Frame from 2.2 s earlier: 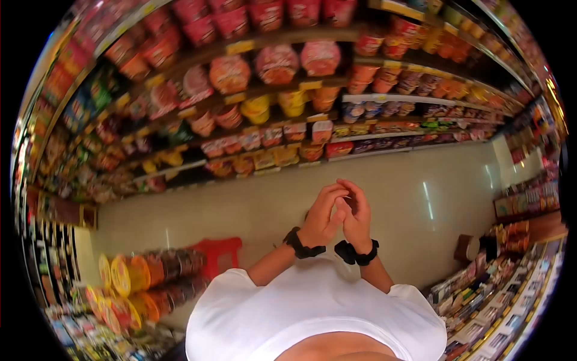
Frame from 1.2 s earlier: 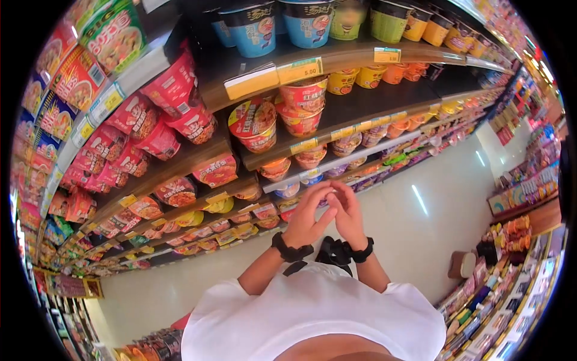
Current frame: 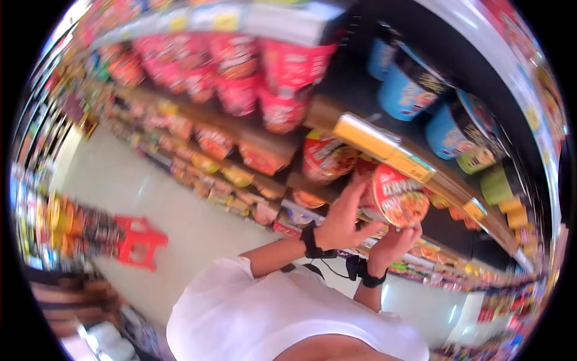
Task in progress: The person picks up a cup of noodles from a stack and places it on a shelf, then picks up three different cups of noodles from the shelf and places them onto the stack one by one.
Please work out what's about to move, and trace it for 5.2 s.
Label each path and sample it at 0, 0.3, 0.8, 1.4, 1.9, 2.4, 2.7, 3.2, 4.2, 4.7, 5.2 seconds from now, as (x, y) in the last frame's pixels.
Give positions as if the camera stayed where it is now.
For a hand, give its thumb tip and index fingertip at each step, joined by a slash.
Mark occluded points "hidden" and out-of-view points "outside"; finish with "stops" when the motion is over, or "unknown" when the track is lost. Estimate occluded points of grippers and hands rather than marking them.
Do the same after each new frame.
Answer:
red braised beef noodle cup: (395, 196) (351, 221) (193, 240) (83, 225) (69, 170) (51, 176) (45, 184) (44, 197) stops
left hand: (377, 223)/(366, 175) (334, 260)/(309, 219) (198, 287)/(162, 263) (94, 257)/(82, 246) (76, 187)/(65, 190) (57, 181)/(52, 192) (52, 183)/(47, 196) (49, 191)/(46, 203) (52, 197)/(47, 207) (80, 243)/(76, 256) (135, 293)/(144, 308)
right hand: (410, 228)/(413, 212) (377, 250)/(375, 225) (241, 247)/(234, 216) (96, 221)/(98, 210) (79, 159)/(81, 157) (57, 163)/(58, 164) (49, 170)/(50, 173) (46, 185)/(46, 189) (46, 175)/(44, 175) (74, 243)/(69, 252) (135, 294)/(140, 311)

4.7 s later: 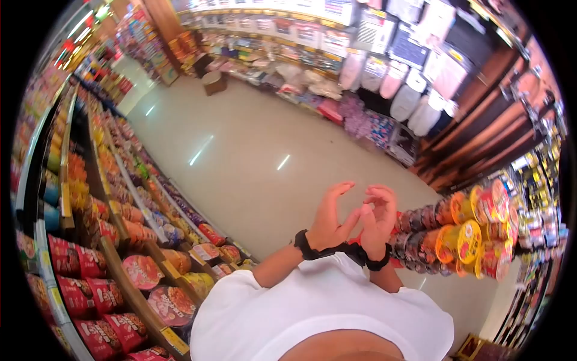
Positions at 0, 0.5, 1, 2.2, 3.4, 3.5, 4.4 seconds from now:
red braised beef noodle cup: (94, 210) (94, 210) (94, 210) (92, 206) (215, 152) (237, 152) (428, 219)
left hand: (355, 209)/(350, 184) (244, 158)/(229, 143) (174, 127)/(161, 124) (96, 199)/(87, 209) (215, 141)/(219, 132) (232, 141)/(238, 132) (401, 202)/(427, 196)
right hand: (362, 205)/(374, 188) (231, 156)/(230, 138) (165, 128)/(163, 121) (91, 199)/(88, 205) (201, 139)/(192, 169) (220, 138)/(213, 172) (414, 221)/(419, 250)

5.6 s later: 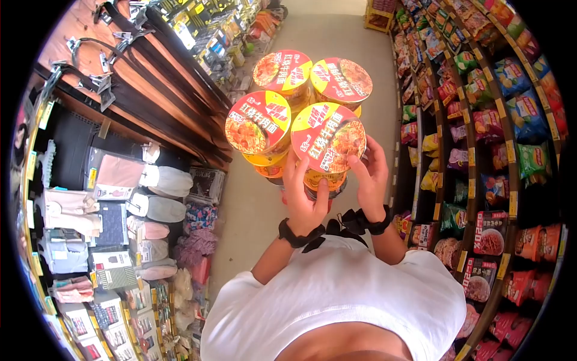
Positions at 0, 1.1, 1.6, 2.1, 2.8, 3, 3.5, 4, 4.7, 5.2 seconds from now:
red braised beef noodle cup: (258, 123) (258, 123) (258, 123) (261, 124) (217, 250) (218, 341) outside outside outside hidden
left hand: (324, 176)/(305, 151) (232, 177)/(218, 159) (224, 133)/(230, 114) (227, 125)/(246, 112) (197, 231)/(225, 210) (206, 307)/(234, 299) outside outside outside outside
right hand: (351, 153)/(362, 131) (322, 202)/(336, 195) (255, 183)/(281, 158) (250, 161)/(281, 147) (221, 262)/(244, 286) (220, 330)/(235, 352) outside outside outside outside

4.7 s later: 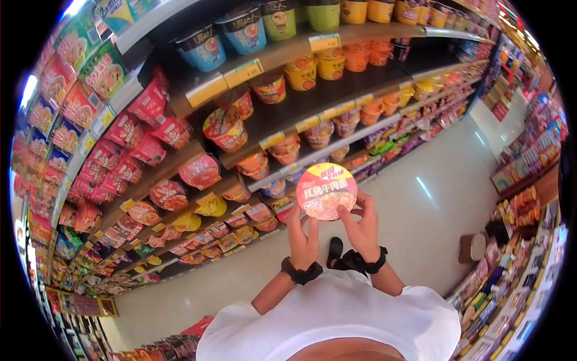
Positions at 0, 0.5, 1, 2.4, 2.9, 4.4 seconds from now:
red braised beef noodle cup: (326, 191) (272, 109) (263, 109) stops
left hand: (314, 217)/(300, 199) (273, 131)/(256, 122) (266, 116)/(247, 111) (260, 340)/(238, 349) outside outside
right hand: (341, 206)/(352, 190) (288, 109)/(292, 99) (274, 97)/(278, 92) (261, 359)/(238, 344) outside outside/(119, 354)

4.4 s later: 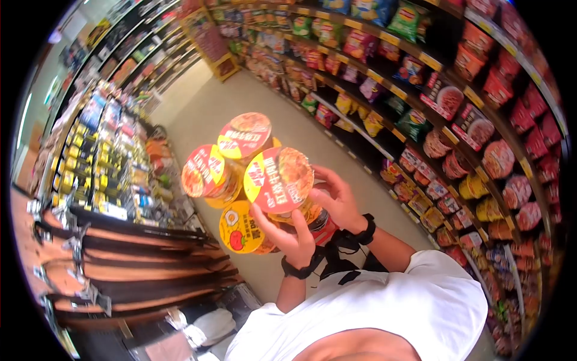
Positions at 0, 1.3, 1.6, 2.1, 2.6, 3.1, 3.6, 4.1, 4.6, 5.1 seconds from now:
red braised beef noodle cup: (279, 181) (513, 311) (531, 306) hidden hidden hidden hidden hidden hidden hidden
left hand: (295, 210)/(254, 202) (501, 325)/(514, 307) (522, 315)/(534, 300) unknown
right hand: (311, 191)/(309, 165) (506, 328)/(509, 323) unknown

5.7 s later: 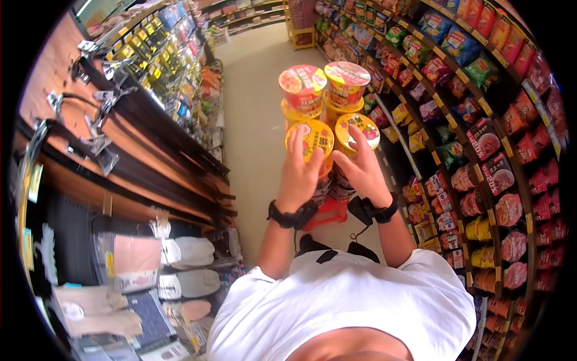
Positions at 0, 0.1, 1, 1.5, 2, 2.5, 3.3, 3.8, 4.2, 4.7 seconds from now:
red braised beef noodle cup: (303, 87) (303, 87) (300, 82) (346, 119) (476, 295) outside hidden hidden hidden hidden
left hand: (321, 148)/(300, 125) (300, 124)/(286, 110) (291, 97)/(282, 81) (344, 170)/(324, 129) (451, 329)/(467, 304) outside unknown
right hand: (336, 151)/(351, 125) (329, 132)/(345, 110) (296, 103)/(315, 87) (347, 167)/(376, 135) (459, 327)/(478, 318) outside unknown

